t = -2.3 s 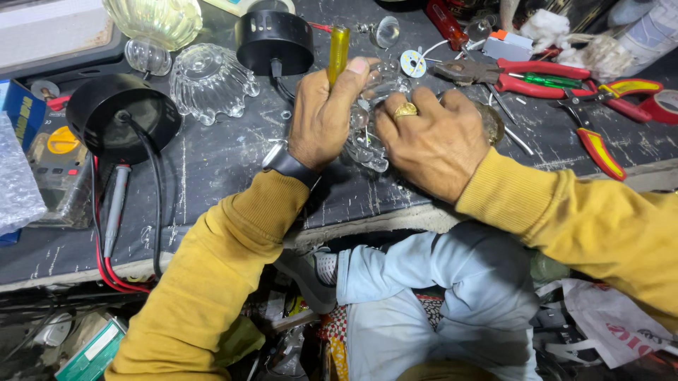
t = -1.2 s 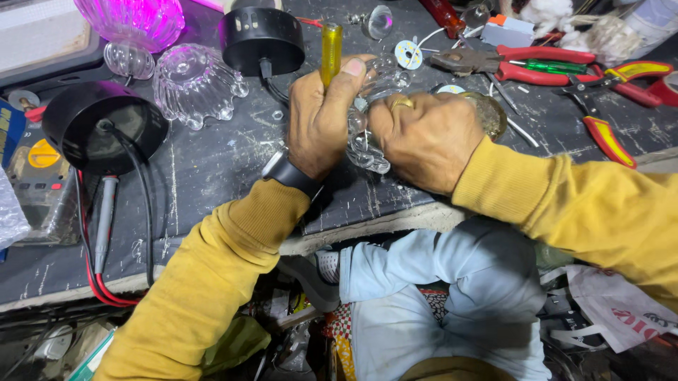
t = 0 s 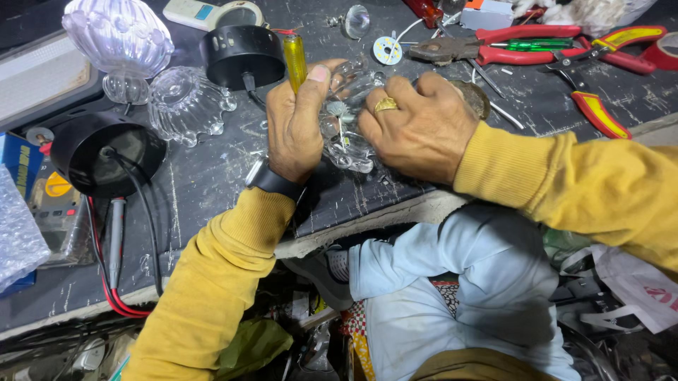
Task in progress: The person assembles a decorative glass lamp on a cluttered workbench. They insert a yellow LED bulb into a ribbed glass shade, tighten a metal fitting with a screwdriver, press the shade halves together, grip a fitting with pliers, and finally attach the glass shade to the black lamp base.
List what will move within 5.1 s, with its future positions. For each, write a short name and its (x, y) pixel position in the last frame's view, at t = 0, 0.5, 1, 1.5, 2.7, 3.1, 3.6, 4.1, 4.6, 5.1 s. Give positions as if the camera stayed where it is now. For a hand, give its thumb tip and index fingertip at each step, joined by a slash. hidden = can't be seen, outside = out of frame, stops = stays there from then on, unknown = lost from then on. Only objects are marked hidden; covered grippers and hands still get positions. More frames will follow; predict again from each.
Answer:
yellow-handled screwdriver: (296, 61) (293, 66) (295, 65) (309, 64) (300, 117) (300, 115) (310, 91) (311, 94) (300, 156) (321, 150)
ribbed glass shade with metal rod: (351, 116) (347, 120) (348, 124) (355, 125) (348, 124) (340, 120) (341, 115) (339, 108) (335, 125) (327, 126)
left hand: (315, 72)/(344, 67) (316, 75)/(342, 68) (317, 74)/(344, 69) (329, 73)/(359, 76) (329, 120)/(310, 84) (325, 123)/(306, 89) (329, 113)/(309, 83) (331, 111)/(306, 70) (298, 143)/(279, 109) (325, 154)/(324, 128)
right hand: (382, 133)/(386, 123) (355, 131)/(385, 123) (375, 146)/(342, 125) (384, 136)/(366, 125) (377, 140)/(371, 115) (364, 135)/(374, 126) (366, 129)/(369, 110) (352, 139)/(367, 124) (353, 151)/(353, 107) (343, 147)/(343, 134)

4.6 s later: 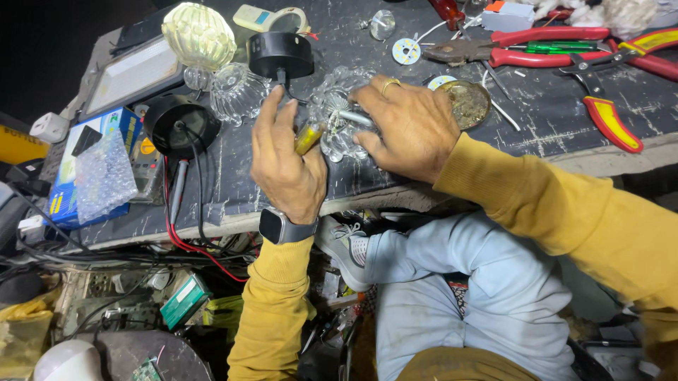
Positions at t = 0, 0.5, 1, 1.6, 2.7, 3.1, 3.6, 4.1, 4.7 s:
yellow-handled screwdriver: (308, 138) (326, 134) (377, 215) (347, 160) (386, 154) (388, 154) (387, 157) stops
ribbed glass shade with metal rod: (343, 114) (336, 114) (370, 140) (411, 133) stops
black round lamp base: (281, 55) (281, 55) (283, 90) (294, 131) (291, 139) stops
left hand: (310, 127)/(290, 97) (330, 138)/(329, 115) (367, 190)/(358, 158) (395, 178)/(363, 98) (429, 188)/(389, 95) (429, 187)/(391, 95) (428, 188)/(392, 96) (426, 189)/(391, 98) (423, 190)/(388, 99)
right hand: (358, 138)/(361, 99) (351, 134)/(352, 122) (385, 140)/(386, 131) (426, 116)/(437, 125) (414, 119)/(430, 118) (423, 123)/(430, 118) (417, 124)/(437, 127) (425, 131)/(429, 125) (425, 134)/(428, 128)

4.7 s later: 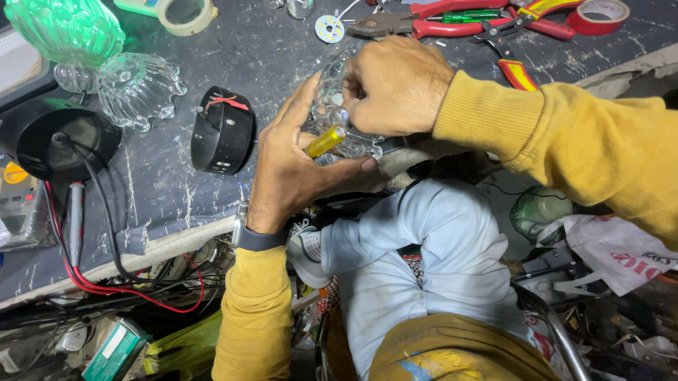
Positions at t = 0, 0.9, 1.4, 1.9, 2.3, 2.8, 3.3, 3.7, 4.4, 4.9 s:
yellow-handled screwdriver: (325, 141) (325, 148) (326, 150) (311, 136) (312, 142) (316, 140) (298, 121) (276, 93) (270, 85) (282, 96)
black round lamp base: (221, 130) (221, 130) (221, 130) (221, 130) (221, 130) (221, 130) (210, 85) (217, 85) stops
red-handled pliers: (418, 21) (418, 21) (418, 21) (421, 18) (428, 15) outside outside (449, 56) (414, 60) (414, 65)
left hand: (368, 165)/(317, 74) (364, 167)/(320, 72) (369, 171)/(318, 72) (350, 158)/(311, 59) (345, 157)/(303, 72) (353, 157)/(304, 67) (333, 147)/(313, 57) (292, 94)/(315, 57) (283, 80)/(316, 58) (301, 98)/(319, 61)
right hand: (360, 108)/(361, 102) (343, 109)/(366, 100) (345, 115)/(367, 113) (446, 38)/(465, 15) (448, 10)/outside outside (526, 54)/outside (511, 61)/(509, 32) (454, 24)/(461, 12) (443, 48)/(460, 37)

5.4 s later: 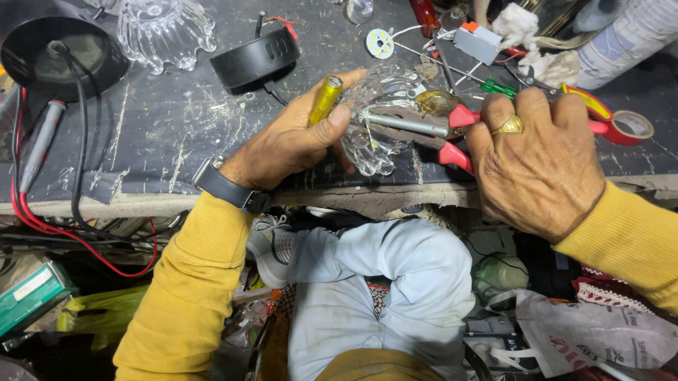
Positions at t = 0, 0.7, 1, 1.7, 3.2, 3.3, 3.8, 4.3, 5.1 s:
yellow-handled screwdriver: (325, 101) (314, 84) (313, 81) (311, 83) (317, 90) (314, 102) (272, 88) (302, 50) outside
ribbed glass shade with metal rod: (376, 119) (376, 117) (374, 119) (375, 121) (376, 116) (377, 121) (324, 90) (339, 107) (335, 87)
black round lamp base: (254, 58) (254, 58) (254, 58) (254, 58) (254, 58) (254, 58) (268, 3) stops
red-handled pliers: (450, 135) (446, 107) (446, 105) (450, 99) (504, 78) (510, 66) (501, 63) (570, 86) (570, 86)
left hand: (347, 113)/(367, 75) (337, 89)/(362, 70) (332, 89)/(363, 70) (333, 90)/(364, 71) (343, 101)/(362, 70) (346, 121)/(351, 70) (297, 131)/(285, 48) (271, 83)/outside (309, 102)/(283, 48)
right hand: (481, 155)/(494, 140) (493, 114)/(487, 69) (495, 126)/(487, 76) (504, 105)/(478, 63) (545, 132)/(554, 66) (545, 127)/(561, 67) (495, 80)/(517, 43) (312, 62)/(301, 14) (454, 2)/(481, 3)

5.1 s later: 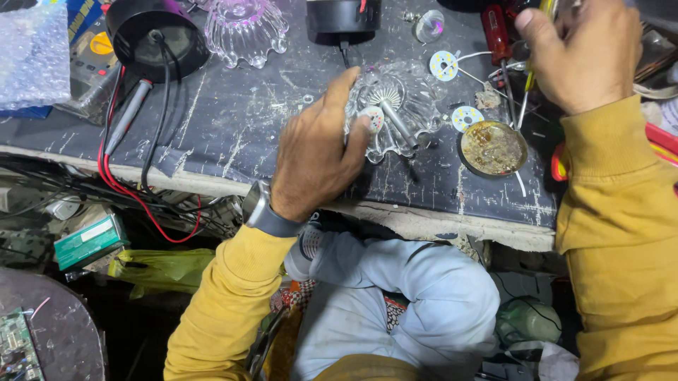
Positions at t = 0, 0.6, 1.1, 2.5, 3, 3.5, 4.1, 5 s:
yellow-handled screwdriver: (542, 21) (488, 81) stops
ribbed glass shade with metal rod: (394, 108) (398, 106) (373, 112) (405, 121) (403, 128) (388, 118) stops
ribbed glass shade: (246, 30) (246, 30) (246, 30) hidden (515, 145) (410, 156) (404, 142) (394, 133)
left hand: (366, 117)/(351, 64) (361, 113)/(364, 61) (334, 122)/(339, 71) (374, 144)/(365, 86) (370, 134)/(368, 68) (371, 135)/(377, 73) (371, 147)/(369, 69) (375, 187)/(380, 73)
right hand: (535, 33)/(565, 37) (516, 51)/(537, 32) (527, 43)/(530, 41) unknown

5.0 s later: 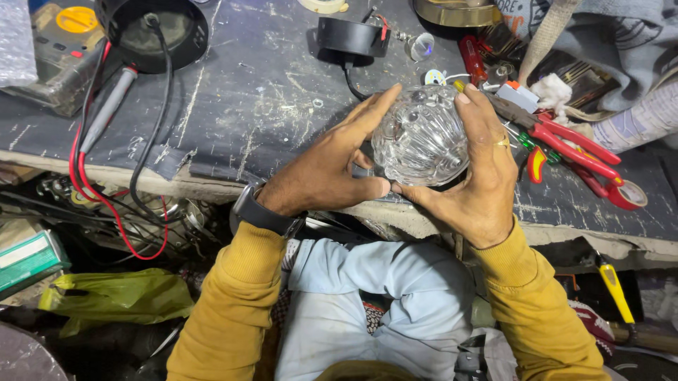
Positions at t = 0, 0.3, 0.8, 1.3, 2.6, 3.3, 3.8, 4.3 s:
ribbed glass shade with metal rod: (400, 125) (401, 124) (406, 123) (417, 109) (429, 92) (429, 86) (433, 93) (426, 90)
ribbed glass shade: (423, 138) (424, 138) (429, 135) (433, 118) (444, 97) (442, 88) (446, 93) (449, 91)
left hand: (385, 190)/(395, 84) (399, 201)/(394, 81) (402, 200)/(397, 78) (425, 187)/(401, 56) (422, 122)/(438, 35) (422, 141)/(435, 29) (428, 167)/(436, 29) (422, 171)/(440, 27)
right hand: (399, 185)/(461, 97) (396, 187)/(455, 98) (400, 183)/(473, 95) (404, 164)/(468, 61) (461, 97)/(452, 59) (466, 82)/(446, 67) (447, 106)/(442, 58) (434, 125)/(448, 50)

